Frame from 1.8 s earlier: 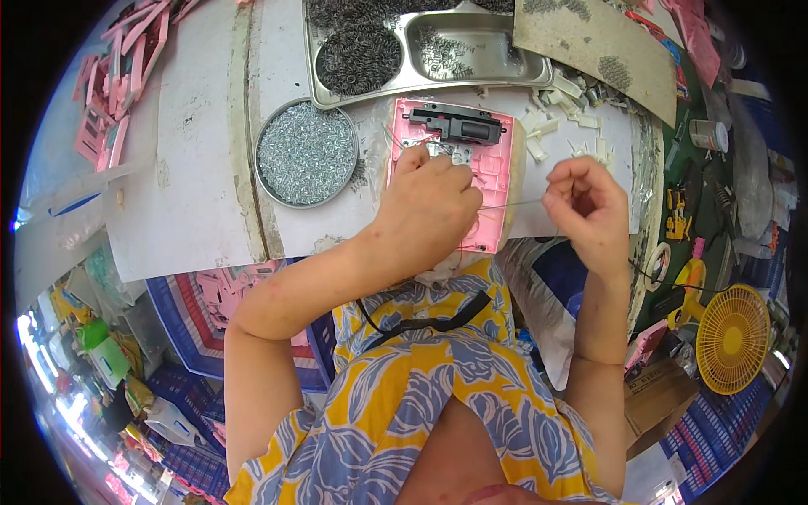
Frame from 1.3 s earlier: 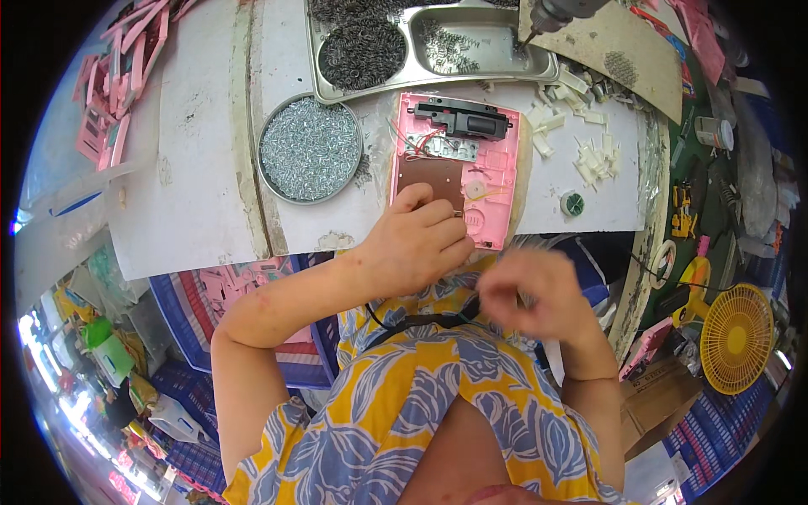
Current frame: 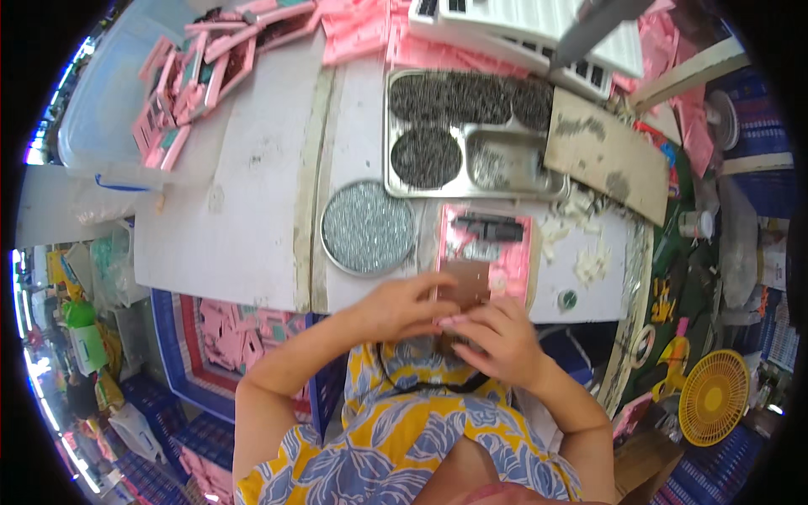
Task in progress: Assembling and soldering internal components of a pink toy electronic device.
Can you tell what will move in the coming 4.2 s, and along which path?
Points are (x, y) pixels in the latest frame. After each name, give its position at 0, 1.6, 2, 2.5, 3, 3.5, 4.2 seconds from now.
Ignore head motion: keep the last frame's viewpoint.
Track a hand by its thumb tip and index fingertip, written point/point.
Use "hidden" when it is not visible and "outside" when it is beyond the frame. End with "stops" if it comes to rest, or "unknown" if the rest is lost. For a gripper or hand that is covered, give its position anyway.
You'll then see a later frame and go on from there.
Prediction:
white plastic latch piece: hidden hidden hidden (604, 264) (596, 276) (588, 289) (507, 331)
left hand: (434, 328)/(454, 309) (432, 331)/(454, 319) (428, 335)/(452, 320) (497, 160)/(492, 154) (508, 145)/(504, 141) (522, 200)/(528, 189) (495, 324)/(497, 327)
right hand: (460, 345)/(467, 337) (497, 317)/(505, 309) (558, 261)/(564, 247) (610, 277)/(614, 257) (601, 287)/(604, 268) (583, 303)/(590, 279) (530, 342)/(528, 327)

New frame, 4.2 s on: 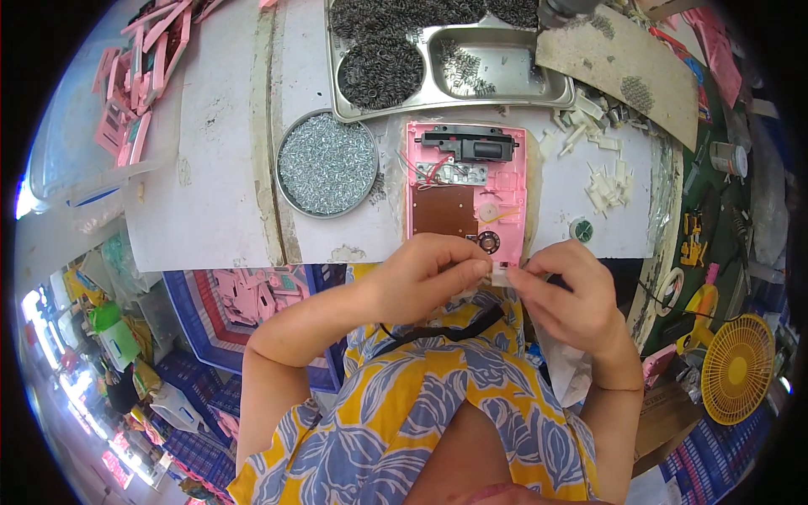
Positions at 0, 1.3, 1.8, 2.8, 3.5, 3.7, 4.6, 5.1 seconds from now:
white plastic latch piece: (500, 273) (500, 213) (503, 215) (494, 217) (503, 213) stops
small metal solenoid: hidden hidden hidden hidden hidden hidden (614, 126) (631, 214)
left hand: (483, 265)/(487, 267) (462, 256)/(472, 241) (456, 268)/(462, 235) (464, 250)/(472, 221) (471, 208)/(477, 189) (489, 74)/(492, 69) (480, 82)/(479, 91) (446, 167)/(452, 165)
right hand: (528, 287)/(523, 269) (510, 229)/(507, 217) (550, 215)/(549, 193) (520, 231)/(519, 217) (561, 165)/(560, 150) (552, 154)/(550, 139) (612, 129)/(622, 134) (636, 222)/(641, 211)

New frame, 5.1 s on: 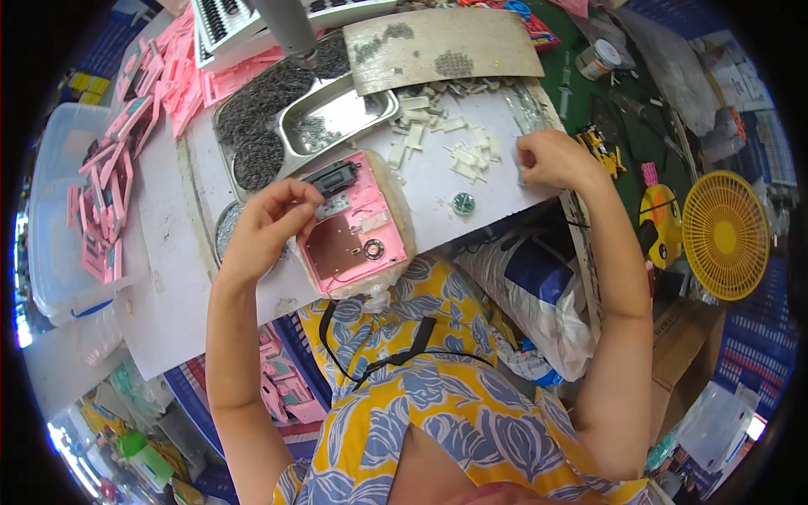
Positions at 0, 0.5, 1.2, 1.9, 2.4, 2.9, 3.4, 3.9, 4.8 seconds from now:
small metal solenoid: (521, 169) (518, 169) (505, 180) (489, 196) (357, 244) (379, 244) (377, 248) (376, 232) (356, 198)
left hand: (311, 207)/(318, 203) (309, 265)/(315, 260) (315, 299)/(319, 295) (349, 284)/(352, 273) (343, 272)/(322, 242) (374, 272)/(350, 244) (369, 262)/(360, 252) (369, 255)/(352, 239) (301, 237)/(297, 216)
right hand: (529, 173)/(531, 162) (523, 175)/(526, 157) (509, 191)/(503, 170) (491, 213)/(488, 185) (361, 256)/(355, 225) (389, 260)/(379, 225) (405, 254)/(378, 236) (398, 238)/(374, 221) (368, 213)/(361, 199)

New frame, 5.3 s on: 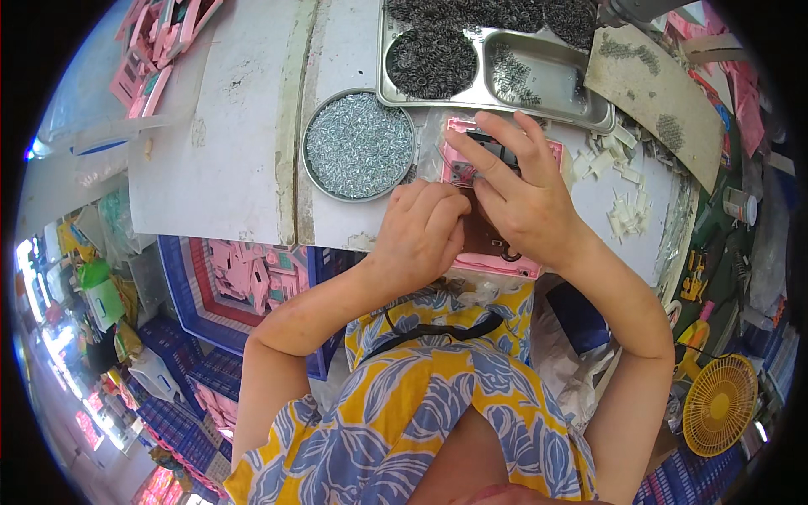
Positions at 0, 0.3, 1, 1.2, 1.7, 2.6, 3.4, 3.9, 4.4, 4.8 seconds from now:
small metal solenoid: (532, 188) (533, 189) (536, 190) (541, 192) (547, 193) stops
black soldering iron: hidden hidden hidden hidden hidden hidden (627, 250) (598, 278) stops
left hand: (455, 223)/(466, 205) (456, 218)/(467, 201) (457, 220)/(465, 199) (479, 215)/(486, 182) (530, 216)/(534, 204) (532, 203)/(532, 194) (525, 201)/(531, 194) stops
right hand: (488, 194)/(490, 179) (510, 205)/(514, 189) (540, 199)/(550, 194) (552, 197)/(561, 191) (574, 234)/(585, 217) (728, 348)/(736, 327) (606, 253)/(640, 217) (592, 279)/(607, 270) stops

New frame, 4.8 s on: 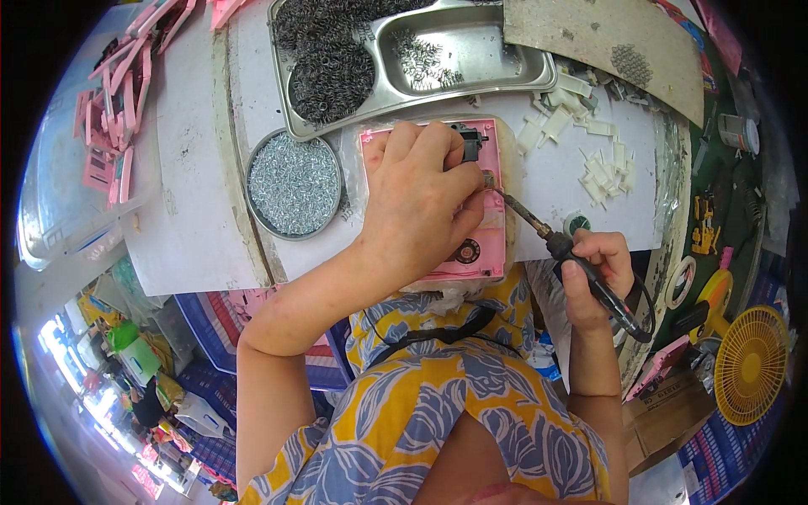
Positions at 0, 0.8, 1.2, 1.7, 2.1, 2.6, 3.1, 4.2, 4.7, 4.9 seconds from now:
black soldering iron: (572, 258) (573, 262) (578, 252) (568, 249) (565, 249) (555, 256) (572, 254) (582, 246) (576, 253) (567, 251)
right hand: (561, 262)/(580, 248) (560, 269)/(581, 259) (567, 261)/(589, 247) (557, 254)/(575, 244) (553, 256)/(571, 246) (543, 259)/(562, 252) (559, 258)/(580, 249) (567, 252)/(587, 241) (562, 256)/(582, 247) (555, 255)/(572, 246)

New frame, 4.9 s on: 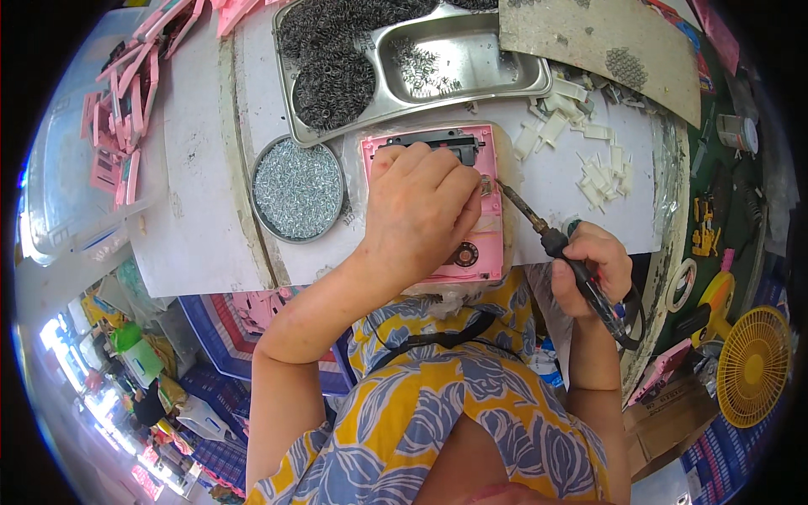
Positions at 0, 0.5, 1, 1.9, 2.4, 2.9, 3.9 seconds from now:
black soldering iron: (564, 254) (560, 255) (569, 253) (570, 253) (570, 254) (584, 245) (585, 247)
left hand: (468, 193)/(471, 187) (471, 192)/(473, 185) (471, 193)/(473, 185) (470, 193)/(472, 185) (474, 200)/(475, 183) (382, 215)/(389, 193) (404, 197)/(401, 190)
right hand: (553, 257)/(569, 248) (546, 258)/(563, 248) (556, 256)/(574, 248) (558, 257)/(575, 249) (558, 256)/(576, 249) (576, 251)/(596, 241) (575, 255)/(594, 243)

